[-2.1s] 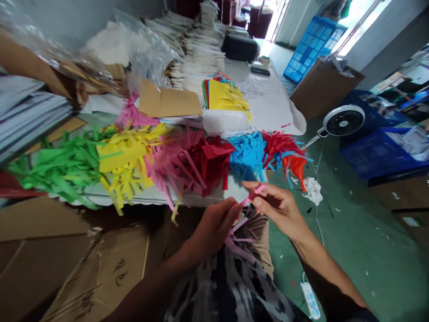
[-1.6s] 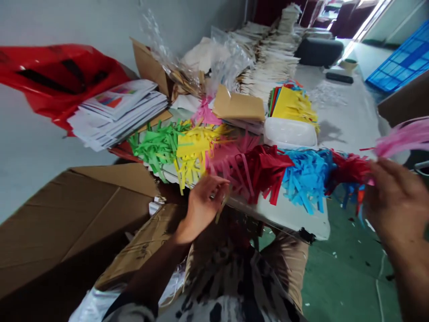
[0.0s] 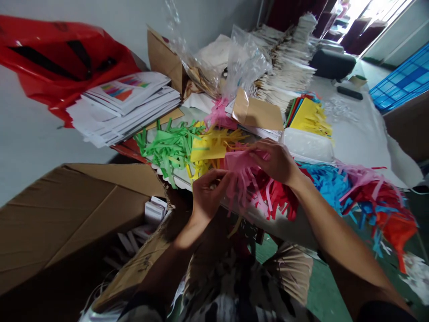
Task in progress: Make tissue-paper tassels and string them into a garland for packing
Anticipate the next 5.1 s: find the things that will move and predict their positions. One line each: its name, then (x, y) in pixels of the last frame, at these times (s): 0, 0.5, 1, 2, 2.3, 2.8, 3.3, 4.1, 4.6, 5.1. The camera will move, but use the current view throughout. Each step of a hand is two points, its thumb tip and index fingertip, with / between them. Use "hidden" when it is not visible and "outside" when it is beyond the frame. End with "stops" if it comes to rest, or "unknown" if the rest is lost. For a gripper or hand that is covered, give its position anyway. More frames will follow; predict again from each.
pink fringed tissue-paper tassel: (240, 164) (244, 164) (270, 131) (339, 315) (345, 319) (318, 232) (318, 243) (314, 245) (312, 247) (306, 246)
left hand: (233, 175)/(233, 178) (240, 168)/(234, 178) (232, 178)/(233, 167) outside/(359, 311) outside (307, 225)/(298, 192) (311, 255)/(326, 250) (304, 257)/(343, 254) (301, 236)/(314, 234) (278, 202)/(291, 192)
right hand: (249, 154)/(244, 154) (250, 154)/(241, 152) (318, 105)/(306, 111) outside/(358, 311) (389, 314)/(393, 319) (344, 250)/(345, 228) (333, 275)/(345, 243) (343, 280)/(329, 260) (350, 287)/(335, 264) (342, 283)/(329, 264)

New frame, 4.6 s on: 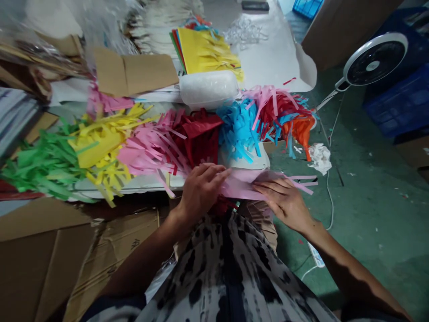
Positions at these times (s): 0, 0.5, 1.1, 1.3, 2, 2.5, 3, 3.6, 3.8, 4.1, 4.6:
pink fringed tissue-paper tassel: (239, 183) (236, 185) (246, 185) (244, 180) (240, 178) (239, 178) (237, 177) (243, 174) (243, 177) (238, 177) (240, 183)
left hand: (220, 181)/(231, 173) (174, 164)/(180, 149) (233, 194)/(235, 191) (230, 186)/(228, 188) (228, 183)/(226, 182) (225, 174)/(219, 178) (225, 174)/(220, 174) (231, 190)/(246, 188) (217, 191)/(232, 192) (217, 193)/(226, 193) (233, 189)/(239, 184)
right hand: (264, 197)/(251, 187) (259, 198)/(249, 190) (263, 193)/(259, 192) (260, 184)/(267, 194) (255, 182)/(258, 185) (254, 176)/(256, 181) (250, 174)/(257, 181) (262, 198)/(246, 184) (267, 196)/(252, 185) (262, 196)/(249, 183) (252, 189)/(241, 183)

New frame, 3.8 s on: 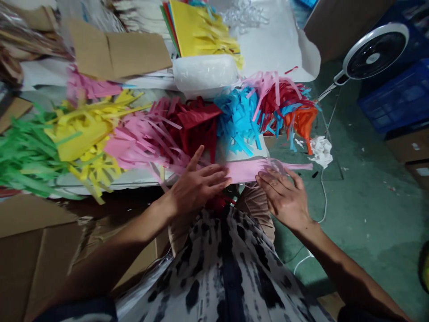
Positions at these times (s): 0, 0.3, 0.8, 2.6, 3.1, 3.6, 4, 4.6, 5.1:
left hand: (215, 186)/(232, 186) (216, 187)/(225, 187) (232, 183)/(238, 178) (220, 169)/(215, 173) (210, 178)/(216, 183) (230, 179)/(234, 179) (231, 175)/(233, 174) (223, 168)/(218, 169) (228, 168)/(228, 166)
right hand: (267, 190)/(252, 179) (263, 190)/(250, 177) (252, 183)/(241, 177) (250, 166)/(258, 173) (260, 185)/(246, 183) (257, 179)/(252, 176) (250, 179)/(243, 175) (252, 169)/(256, 172) (250, 172)/(243, 168)

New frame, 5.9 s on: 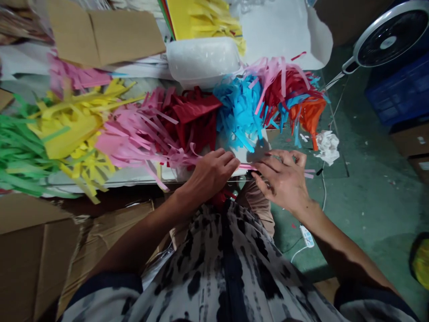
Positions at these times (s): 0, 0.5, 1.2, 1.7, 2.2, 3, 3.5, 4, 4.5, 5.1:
pink fringed tissue-paper tassel: (245, 166) (240, 165) (237, 165) (234, 181) (240, 198) (215, 167) (212, 196) (170, 196) (152, 189) (169, 180)
left hand: (236, 167)/(234, 167) (234, 165)/(230, 165) (223, 159)/(217, 159) (226, 186)/(233, 181) (243, 202)/(244, 202) (206, 140)/(205, 151) (232, 176)/(227, 178) (186, 169)/(180, 167) (167, 162)/(171, 164) (185, 169)/(189, 168)
right hand: (256, 173)/(251, 168) (246, 171)/(249, 168) (253, 165)/(254, 164) (241, 186)/(236, 181) (262, 189)/(248, 194) (230, 170)/(221, 169) (228, 161)/(224, 164) (194, 75)/(192, 82) (199, 70)/(196, 70) (190, 159)/(186, 161)

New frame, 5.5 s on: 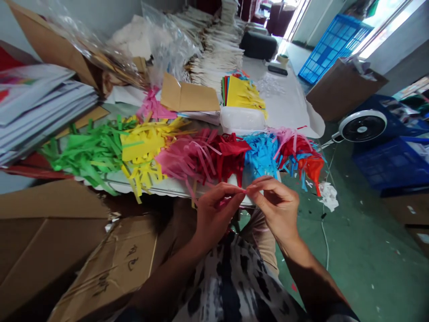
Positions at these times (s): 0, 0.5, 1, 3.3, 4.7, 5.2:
pink fringed tissue-paper tassel: (233, 199) (237, 209) (255, 216) (280, 136) stops
yellow fringed tissue-paper sheet: (142, 144) (142, 144) (142, 144) (142, 144) (131, 142) (137, 143)
left hand: (246, 193)/(246, 195) (250, 199)/(239, 195) (263, 210)/(261, 218) unknown
right hand: (249, 191)/(251, 193) (250, 197)/(251, 195) (262, 204)/(263, 212) (180, 150)/(174, 149) (144, 143)/(138, 144) (143, 135)/(137, 137)

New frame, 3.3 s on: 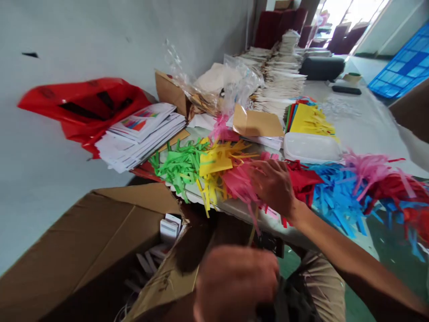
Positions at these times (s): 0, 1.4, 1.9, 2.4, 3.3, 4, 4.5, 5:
yellow fringed tissue-paper sheet: (216, 159) (210, 161) (213, 162) (213, 161) (394, 159) (415, 291) (395, 315) (352, 249)
right hand: (252, 173)/(245, 171) (223, 163)/(217, 163) (225, 157)/(219, 158) (224, 158)/(220, 159) outside outside/(422, 270) (401, 300)/(371, 285) (376, 237)/(368, 224)

